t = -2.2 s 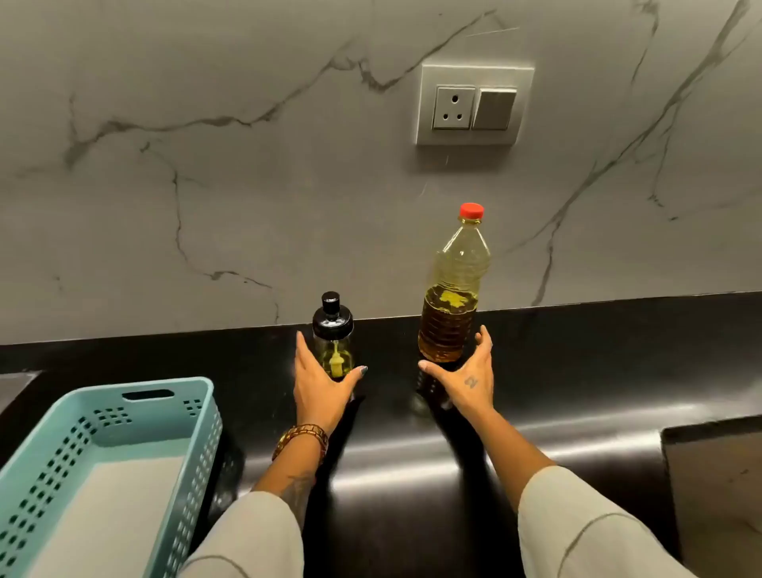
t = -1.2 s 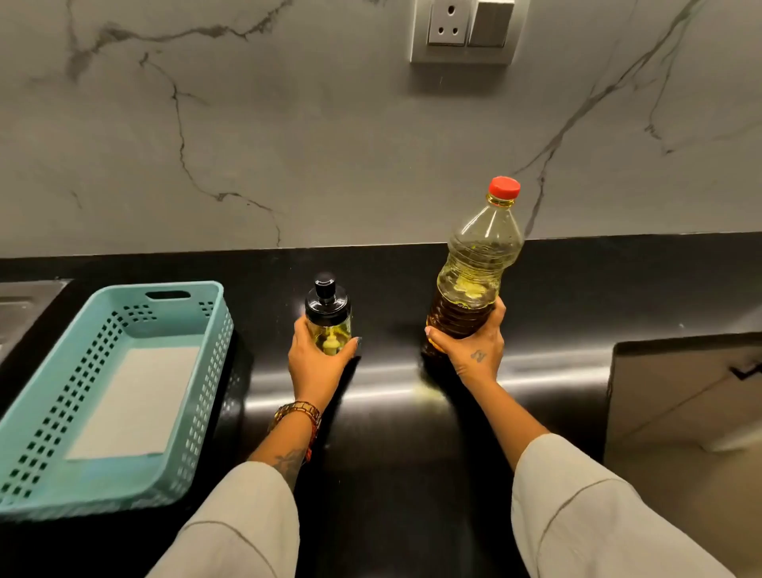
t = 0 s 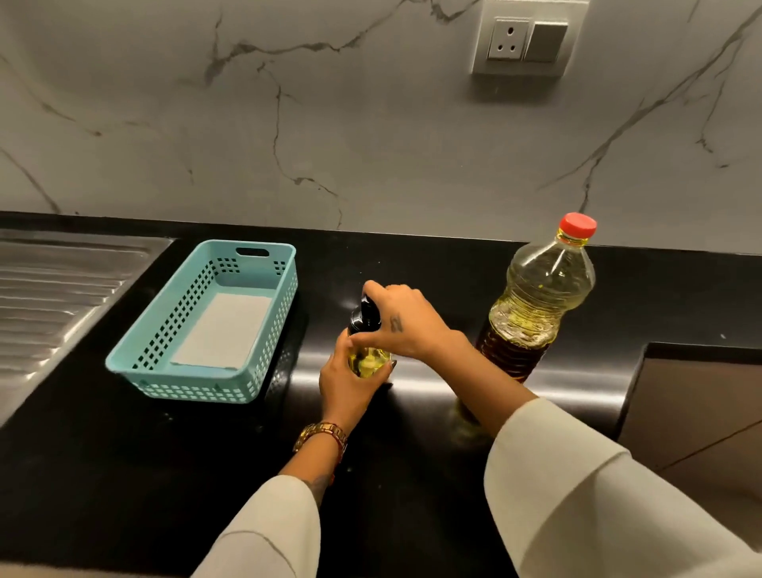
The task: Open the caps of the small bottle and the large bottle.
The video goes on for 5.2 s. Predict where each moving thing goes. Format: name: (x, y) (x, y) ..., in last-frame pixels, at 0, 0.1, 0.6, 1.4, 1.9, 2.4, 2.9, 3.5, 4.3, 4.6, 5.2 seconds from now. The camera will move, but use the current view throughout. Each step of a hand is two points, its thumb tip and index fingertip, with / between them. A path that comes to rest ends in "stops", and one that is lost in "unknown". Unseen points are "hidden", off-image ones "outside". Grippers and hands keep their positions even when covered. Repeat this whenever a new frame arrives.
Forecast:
black nozzle cap: (366, 318) (364, 319) (367, 322) (366, 321) (365, 322) (366, 320) (366, 321) (365, 322) (425, 321) (421, 362) (443, 353)
left hand: (395, 362)/(356, 331) (395, 362)/(359, 333) (395, 364)/(368, 337) (395, 365)/(367, 333) (395, 364)/(368, 334) (394, 367)/(370, 340) (395, 367)/(371, 336) (395, 366)/(367, 333) (395, 368)/(361, 330) (399, 370)/(359, 330) (491, 275)/(445, 218)
right hand: (347, 341)/(366, 302) (350, 341)/(368, 309) (357, 344)/(352, 302) (359, 347)/(355, 305) (372, 344)/(343, 300) (370, 347)/(332, 276) (361, 348)/(344, 289) (371, 344)/(347, 304) (423, 348)/(410, 304) (426, 386)/(408, 344) (498, 220)/(500, 145)

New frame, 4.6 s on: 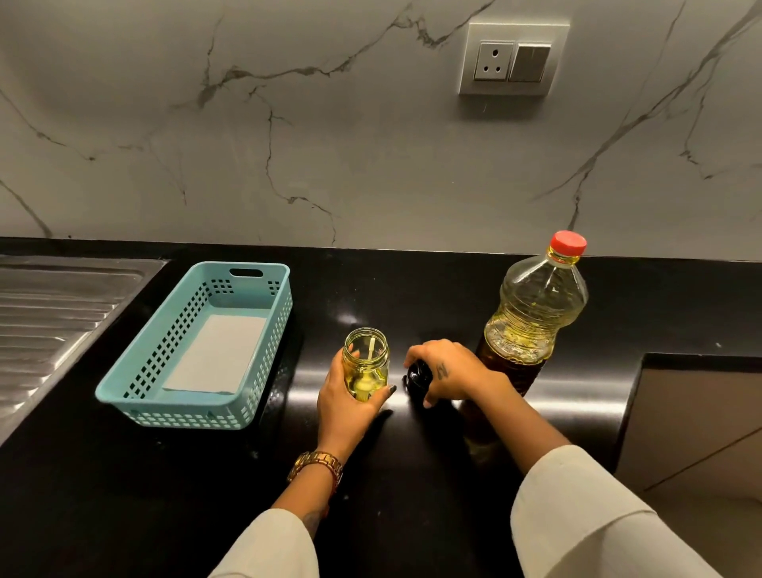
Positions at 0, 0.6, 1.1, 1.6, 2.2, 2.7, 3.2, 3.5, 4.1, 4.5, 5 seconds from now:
left hand: (396, 389)/(354, 349) (484, 295)/(436, 239) (584, 305)/(535, 246) (578, 302)/(538, 251) stops
right hand: (424, 405)/(405, 362) (488, 242)/(487, 169) (551, 252)/(557, 227) (550, 248)/(556, 225) (559, 248)/(549, 209) (557, 255)/(555, 190) (547, 244)/(560, 188) (553, 251)/(544, 210) (550, 245)/(566, 185) (553, 248)/(561, 188) (548, 243)/(560, 207)

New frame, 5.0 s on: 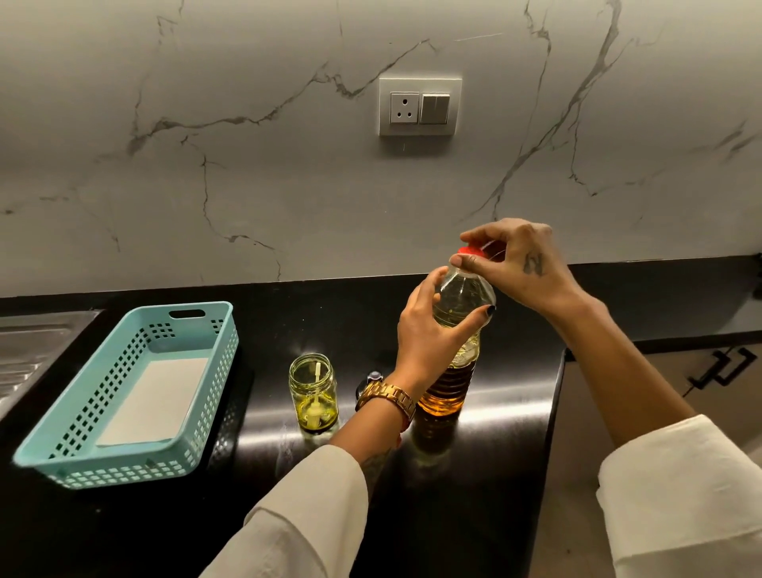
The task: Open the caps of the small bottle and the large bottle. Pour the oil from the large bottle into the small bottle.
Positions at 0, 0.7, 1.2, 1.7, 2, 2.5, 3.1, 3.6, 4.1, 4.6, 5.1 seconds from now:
small glass bottle: (314, 393) (314, 393) (314, 393) (314, 393) (314, 393) (314, 393) (313, 384) (316, 348) (323, 345) stops
large plastic oil bottle: (456, 338) (453, 338) (452, 337) (452, 337) (452, 337) (453, 336) (441, 320) (436, 298) (444, 271) (445, 259) (446, 254)
red screw cap: (473, 254) (504, 251) (496, 357) (489, 387) (483, 389) stops
left hand: (485, 306)/(447, 264) (486, 325)/(430, 268) (466, 367)/(414, 311) (464, 373)/(415, 316) (448, 362)/(395, 302) (347, 379)/(283, 336) (341, 399)/(310, 375) (345, 370)/(316, 336) (350, 367)/(319, 329) stops
right hand: (453, 258)/(462, 227) (497, 256)/(497, 233) (487, 359)/(488, 343) (468, 390)/(477, 365) (462, 355)/(473, 301) (421, 333)/(469, 294) (407, 322)/(443, 280) (409, 329)/(405, 265) (411, 296)/(390, 256) (406, 288)/(383, 253) (409, 288)/(381, 251)

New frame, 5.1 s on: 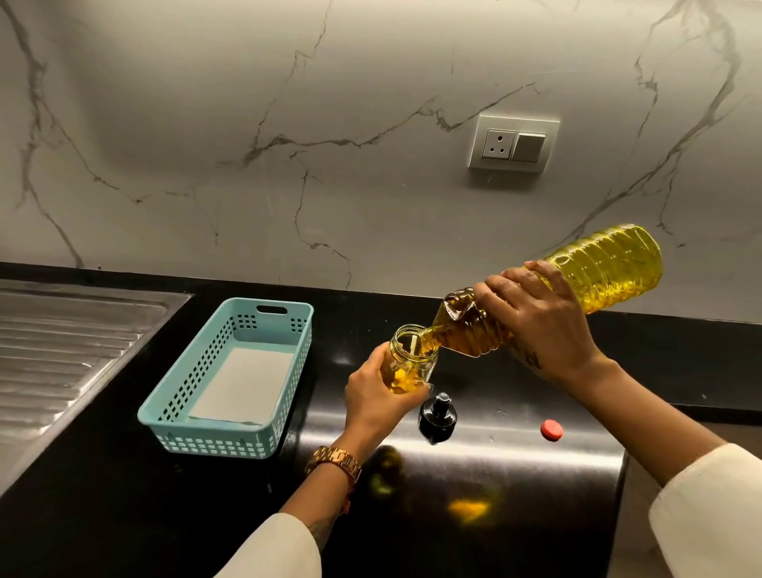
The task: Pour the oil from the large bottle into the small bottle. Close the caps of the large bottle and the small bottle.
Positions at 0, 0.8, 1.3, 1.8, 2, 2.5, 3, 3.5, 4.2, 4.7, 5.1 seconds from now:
small glass bottle: (410, 362) (410, 359) (409, 355) (415, 334) (419, 332) (396, 397) stops
large plastic oil bottle: (542, 292) (540, 289) (533, 315) (524, 329) (524, 329) (531, 371) stops
red screw cap: (551, 430) (551, 430) (551, 430) (551, 430) (551, 430) (551, 430) (551, 430) (553, 429) (608, 298) (566, 296) (567, 296)
left hand: (434, 386)/(405, 348) (434, 385)/(407, 345) (433, 382)/(407, 343) (439, 364)/(417, 328) (442, 361)/(421, 321) (417, 420)/(399, 385) (429, 394)/(377, 343) (542, 393)/(494, 320) (548, 386)/(518, 346) stops
right hand: (498, 319)/(480, 281) (495, 319)/(479, 280) (498, 340)/(490, 294) (484, 343)/(500, 288) (494, 333)/(519, 283) (509, 362)/(547, 334) (532, 400)/(548, 339) (551, 436)/(540, 410) (608, 311)/(600, 281) (568, 300)/(547, 284) (555, 320)/(561, 287)

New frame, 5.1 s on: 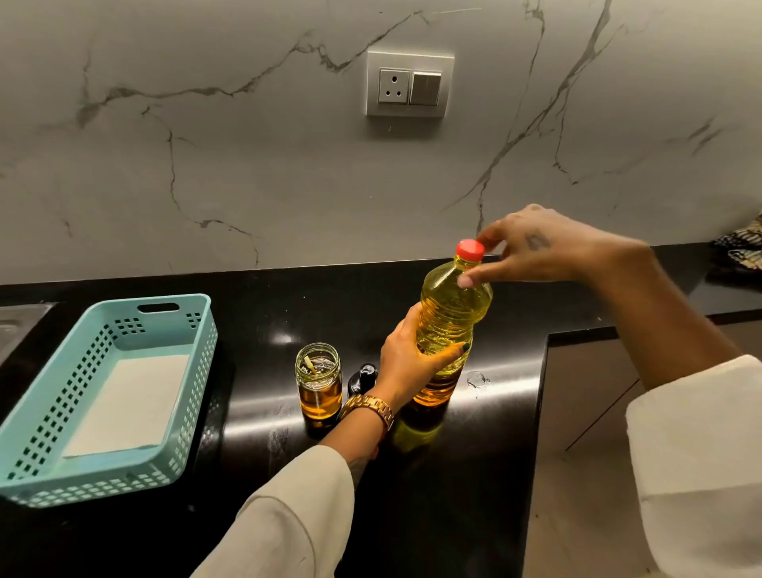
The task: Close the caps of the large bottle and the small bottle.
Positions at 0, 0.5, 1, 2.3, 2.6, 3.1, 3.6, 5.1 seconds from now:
large plastic oil bottle: (449, 328) (449, 329) (449, 329) (448, 328) (448, 327) (449, 328) (448, 328) (413, 272)
red screw cap: (470, 250) (470, 252) (469, 251) (466, 251) (467, 249) (468, 249) (470, 250) (427, 202)
left hand: (464, 342)/(436, 304) (464, 343)/(436, 305) (465, 344)/(434, 306) (463, 344)/(432, 305) (463, 345)/(434, 306) (463, 344)/(433, 305) (464, 345)/(435, 304) (411, 272)/(393, 276)
right hand: (460, 278)/(467, 240) (443, 250)/(464, 245) (449, 254)/(460, 238) (460, 255)/(445, 240) (455, 259)/(452, 234) (460, 260)/(445, 233) (465, 275)/(470, 238) (408, 310)/(428, 278)

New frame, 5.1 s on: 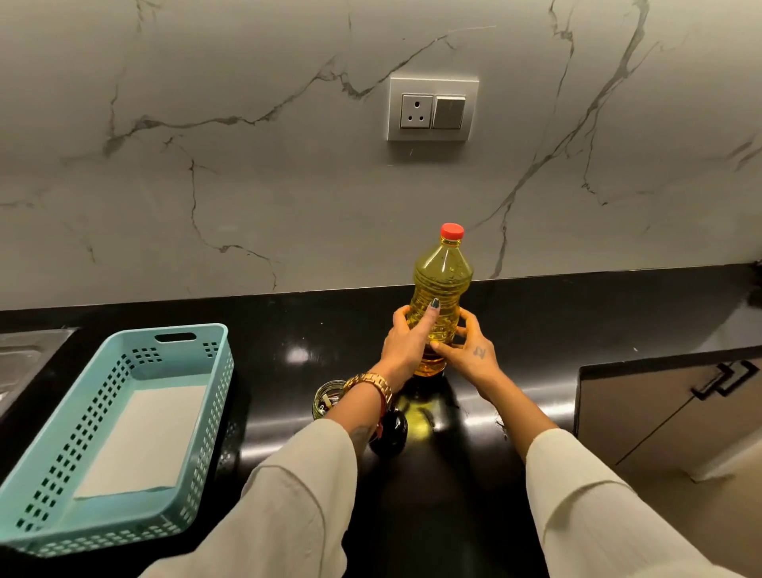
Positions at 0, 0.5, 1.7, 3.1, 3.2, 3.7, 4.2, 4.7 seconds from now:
small glass bottle: (330, 402) (330, 402) (332, 427) (334, 433) stops
black nozzle cap: (389, 429) (389, 429) (334, 397) (328, 398) stops
left hand: (436, 304)/(415, 306) (403, 337)/(385, 312) (357, 441)/(332, 390) (355, 448)/(336, 403) (354, 449)/(335, 403) (355, 447)/(334, 402) (310, 390)/(264, 337) (131, 411)/(124, 384)
right hand: (431, 342)/(452, 308) (392, 395)/(414, 355) (341, 416)/(313, 381) (309, 421)/(331, 375) (313, 418)/(333, 362) (304, 415)/(319, 373) (318, 310)/(331, 286) (140, 390)/(145, 359)

